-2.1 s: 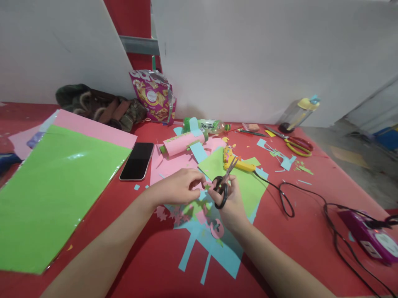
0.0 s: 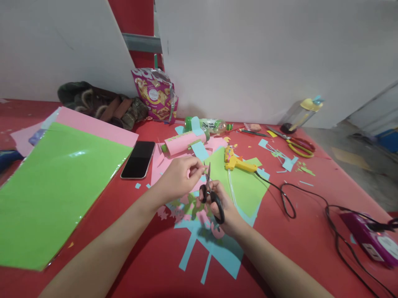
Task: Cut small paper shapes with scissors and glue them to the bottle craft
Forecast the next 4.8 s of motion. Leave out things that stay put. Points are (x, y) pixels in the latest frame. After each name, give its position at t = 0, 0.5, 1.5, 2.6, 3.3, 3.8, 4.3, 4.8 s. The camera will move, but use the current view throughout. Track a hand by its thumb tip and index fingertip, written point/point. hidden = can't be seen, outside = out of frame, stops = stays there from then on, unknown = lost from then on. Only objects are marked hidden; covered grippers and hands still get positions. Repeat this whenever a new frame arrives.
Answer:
tiny green paper piece: (206, 169) (206, 169) (204, 170) (204, 173) (201, 175) stops
left hand: (203, 168)/(201, 176) (202, 169)/(201, 176) (203, 170)/(198, 177) (203, 172)/(194, 181) (199, 174)/(190, 182) stops
right hand: (214, 205)/(211, 192) (215, 206)/(211, 193) (215, 207)/(210, 194) (218, 213)/(210, 198) (215, 214)/(208, 198) stops

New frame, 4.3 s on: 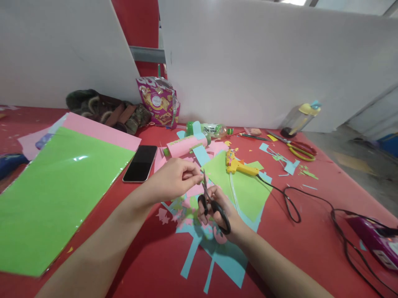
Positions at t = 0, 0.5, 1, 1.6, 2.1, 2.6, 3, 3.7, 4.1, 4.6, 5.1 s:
left hand: (202, 178)/(193, 185) (203, 177)/(193, 184) (204, 176)/(192, 184) (203, 176)/(192, 185) (203, 175)/(191, 184) (207, 176)/(194, 183) (207, 176)/(196, 183) (208, 179)/(197, 183) (209, 179)/(197, 184) (209, 178)/(198, 185) (210, 179)/(205, 189)
right hand: (218, 216)/(211, 201) (218, 216)/(212, 201) (217, 214)/(211, 201) (218, 215)/(210, 201) (217, 213)/(210, 200) (222, 212)/(212, 199) (221, 211)/(213, 198) (222, 211)/(215, 198) (222, 210)/(213, 198) stops

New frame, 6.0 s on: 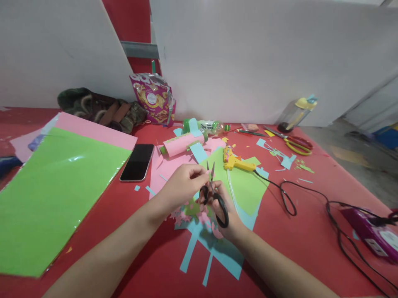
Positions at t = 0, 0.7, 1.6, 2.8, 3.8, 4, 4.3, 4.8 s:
black-handled scissors: (211, 190) (211, 190) (210, 190) (222, 185) (225, 183) (225, 183) (224, 183) (221, 184)
tiny green paper piece: (209, 173) (208, 172) (209, 175) (208, 190) stops
left hand: (208, 177)/(200, 188) (209, 176)/(200, 186) (209, 174)/(200, 184) (205, 193)/(195, 201) (208, 187)/(198, 196) (208, 187)/(197, 196) (206, 187)/(195, 195) (205, 189)/(200, 197)
right hand: (216, 201)/(213, 193) (212, 197)/(213, 193) (209, 196)/(215, 193) (206, 192)/(223, 185) (210, 188)/(225, 185) (210, 188)/(225, 185) (211, 189)/(224, 185) (207, 190)/(222, 185)

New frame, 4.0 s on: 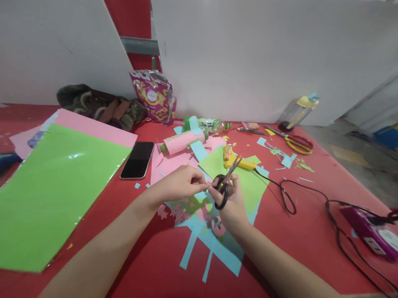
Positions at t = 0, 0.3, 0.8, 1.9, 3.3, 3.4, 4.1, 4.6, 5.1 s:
black-handled scissors: (225, 181) (225, 181) (221, 182) (227, 180) (208, 191) stops
tiny green paper piece: (208, 185) (209, 184) (207, 186) (210, 185) (204, 169) stops
left hand: (208, 185)/(197, 194) (207, 185)/(196, 193) (205, 187)/(200, 195) (209, 186)/(204, 195) (203, 170)/(198, 178) (202, 170)/(197, 178) (203, 170)/(199, 178) (203, 169)/(198, 177) (202, 171)/(195, 179)
right hand: (210, 186)/(225, 184) (211, 187)/(225, 183) (207, 188)/(223, 183) (212, 184)/(227, 182) (211, 203)/(210, 192) stops

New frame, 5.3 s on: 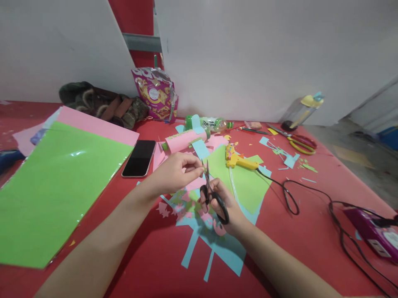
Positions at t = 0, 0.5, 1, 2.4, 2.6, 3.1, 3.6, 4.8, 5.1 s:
black-handled scissors: (210, 191) (209, 192) (209, 193) (217, 184) (225, 180) (229, 180) (232, 179) (208, 192) (208, 192)
tiny green paper piece: (205, 170) (203, 171) (202, 171) (205, 171) (210, 181) (214, 182) (213, 184) (201, 168) (202, 172)
left hand: (205, 170)/(197, 178) (202, 171)/(195, 178) (202, 173)/(195, 180) (202, 172)/(196, 180) (205, 180)/(199, 189) (209, 184)/(203, 192) (209, 186)/(208, 192) (200, 167)/(196, 176) (201, 171)/(195, 179)
right hand: (213, 202)/(213, 193) (212, 204)/(212, 195) (212, 204)/(211, 195) (209, 190)/(217, 186) (211, 187)/(224, 183) (214, 186)/(229, 182) (217, 183)/(231, 180) (213, 204)/(210, 193) (215, 206)/(211, 195)

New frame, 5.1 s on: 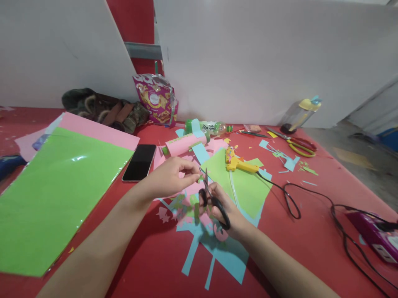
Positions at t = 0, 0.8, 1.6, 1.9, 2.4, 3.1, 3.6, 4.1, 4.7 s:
tiny green paper piece: (201, 176) (201, 181) (199, 181) (200, 180) (205, 176) (208, 175) stops
left hand: (200, 175)/(195, 184) (201, 178)/(194, 188) (198, 180)/(192, 188) (199, 179)/(194, 187) (206, 177)/(196, 187) (208, 177)/(196, 184) (209, 177)/(201, 186) stops
right hand: (215, 211)/(211, 199) (215, 213)/(211, 199) (212, 208)/(211, 202) (212, 207)/(211, 201) (217, 203)/(213, 200) (219, 201)/(214, 197) (219, 200)/(214, 197) (216, 198)/(215, 196) (214, 198)/(215, 195)

